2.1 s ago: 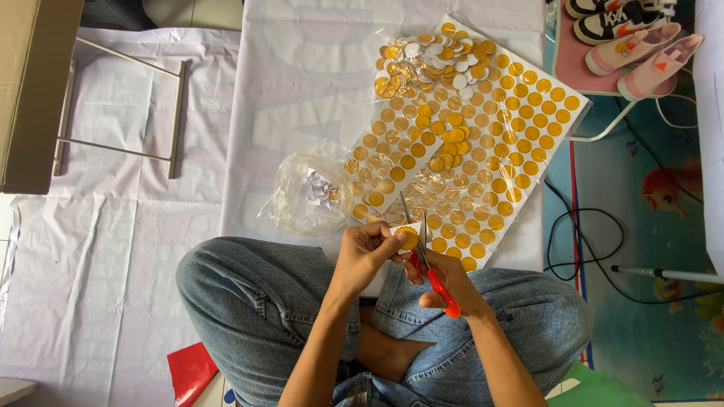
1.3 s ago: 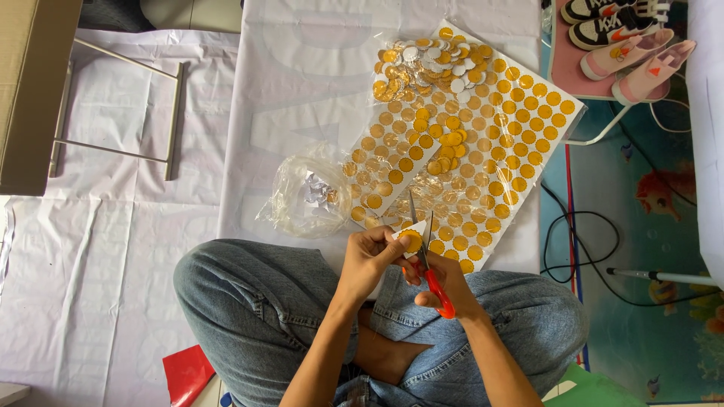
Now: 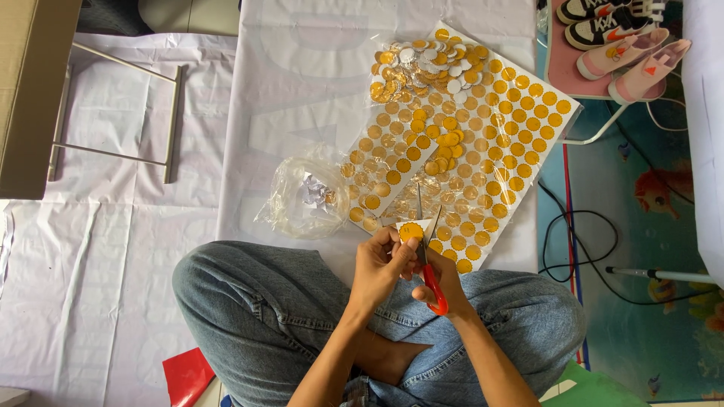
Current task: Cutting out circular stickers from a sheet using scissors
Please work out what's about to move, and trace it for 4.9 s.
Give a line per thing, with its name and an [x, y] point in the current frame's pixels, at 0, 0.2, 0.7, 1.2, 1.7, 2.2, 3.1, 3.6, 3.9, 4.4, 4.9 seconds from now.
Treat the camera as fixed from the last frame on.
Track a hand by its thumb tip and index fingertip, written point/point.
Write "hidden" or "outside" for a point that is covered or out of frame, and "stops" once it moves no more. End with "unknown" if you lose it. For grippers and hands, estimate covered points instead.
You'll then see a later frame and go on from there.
right hand: [410, 296]/[407, 262] [410, 296]/[403, 260] [411, 299]/[408, 266] [411, 301]/[406, 268] [411, 306]/[405, 273] [412, 309]/[407, 278] [411, 308]/[410, 278] [408, 307]/[407, 277] [408, 305]/[406, 274] stops

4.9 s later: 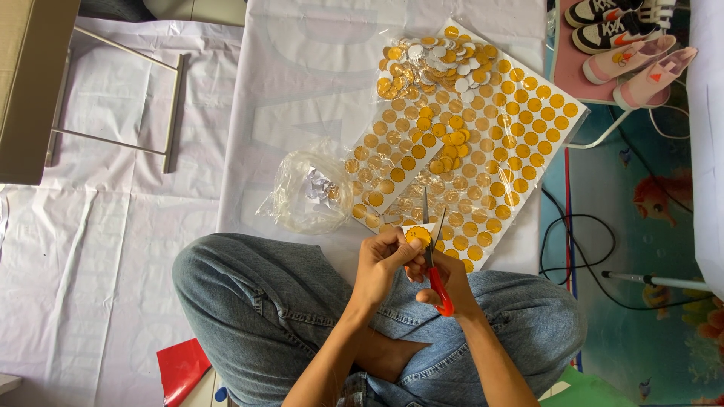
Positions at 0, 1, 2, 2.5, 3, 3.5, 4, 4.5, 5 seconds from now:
left hand: [421, 241]/[415, 257] [418, 236]/[410, 253] [418, 240]/[408, 261] [411, 240]/[400, 259] [414, 239]/[406, 257] [409, 238]/[399, 255] [408, 238]/[398, 255] [412, 237]/[403, 257] [414, 237]/[411, 254]

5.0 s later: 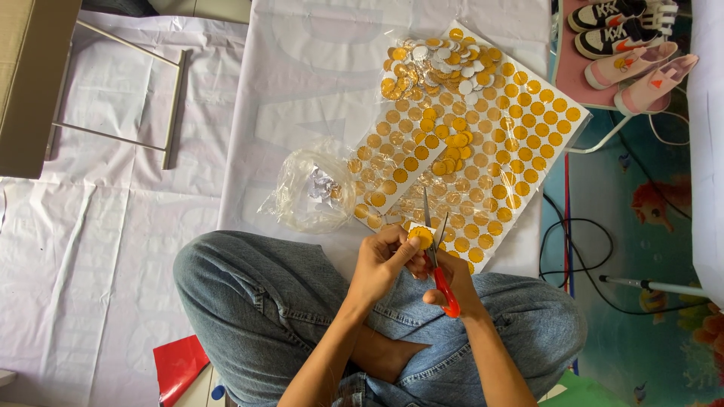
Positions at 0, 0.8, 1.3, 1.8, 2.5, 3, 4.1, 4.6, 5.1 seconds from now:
red-handled scissors: [434, 258] [423, 249] [387, 277] [377, 272] [380, 272] [391, 275] [380, 298] [401, 332] [406, 357]
yellow round sticker on a white paper square: [421, 237] [413, 230] [381, 253] [370, 250] [371, 252] [384, 251] [370, 268] [389, 299] [390, 324]
left hand: [419, 237]/[415, 255] [413, 234]/[413, 249] [385, 258]/[382, 267] [371, 252]/[371, 268] [373, 255]/[374, 270] [374, 258]/[376, 265] [371, 271]/[371, 282] [371, 297]/[361, 320] [376, 324]/[366, 342]
right hand: [420, 301]/[420, 271] [405, 291]/[406, 265] [366, 289]/[370, 272] [358, 289]/[367, 258] [372, 291]/[365, 282] [377, 292]/[370, 278] [365, 324]/[363, 289] [389, 390]/[369, 332] outside/[376, 350]

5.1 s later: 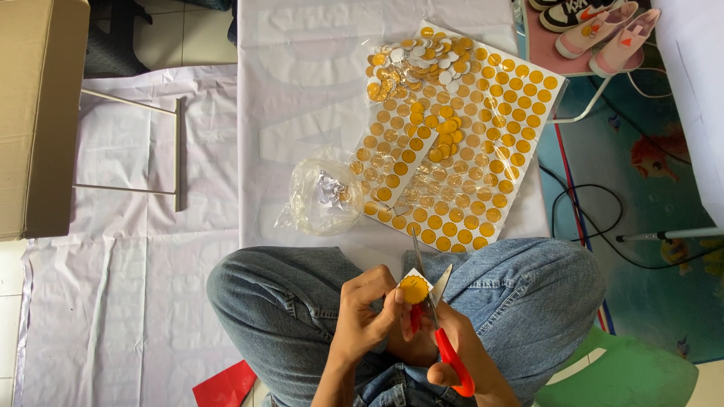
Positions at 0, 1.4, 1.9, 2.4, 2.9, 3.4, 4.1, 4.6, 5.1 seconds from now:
left hand: [401, 288]/[395, 310] [400, 291]/[397, 317] [400, 293]/[399, 320] [405, 296]/[404, 319] [402, 297]/[398, 316] [404, 296]/[403, 319] [408, 297]/[409, 321] [411, 297]/[412, 323] [414, 297]/[422, 321]
right hand: [437, 375]/[406, 320] [433, 376]/[405, 309] [440, 378]/[409, 326] [442, 380]/[412, 327] [448, 381]/[419, 338] [446, 377]/[416, 334] [440, 375]/[429, 343] [437, 373]/[428, 338] [437, 370]/[424, 334]

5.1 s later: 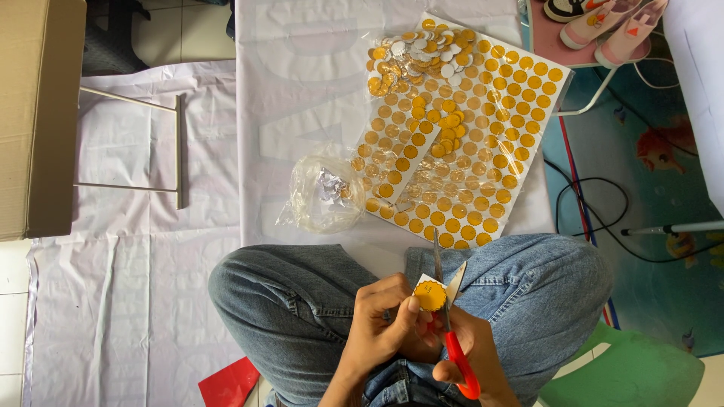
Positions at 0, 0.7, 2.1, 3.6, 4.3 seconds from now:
yellow round sticker on a white paper square: [430, 295] [419, 292] [410, 296] stops
left hand: [416, 299]/[425, 322] [416, 314]/[405, 313] [418, 299]/[401, 319] [421, 301]/[404, 318] [421, 301]/[408, 323]
right hand: [441, 371]/[428, 334] [422, 369]/[410, 311] [447, 387]/[413, 330] [449, 390]/[408, 323] [448, 392]/[418, 338]

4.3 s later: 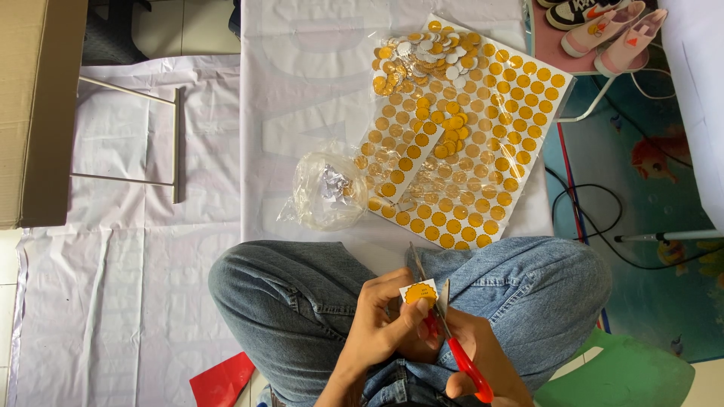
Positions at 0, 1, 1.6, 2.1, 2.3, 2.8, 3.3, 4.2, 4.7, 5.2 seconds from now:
right hand: [455, 388]/[421, 335] [454, 388]/[405, 311] [445, 385]/[411, 329] [443, 387]/[415, 334] [442, 387]/[423, 339] [442, 388]/[424, 343] [448, 392]/[420, 335] [437, 387]/[427, 342] [436, 382]/[428, 342] [449, 388]/[420, 337]

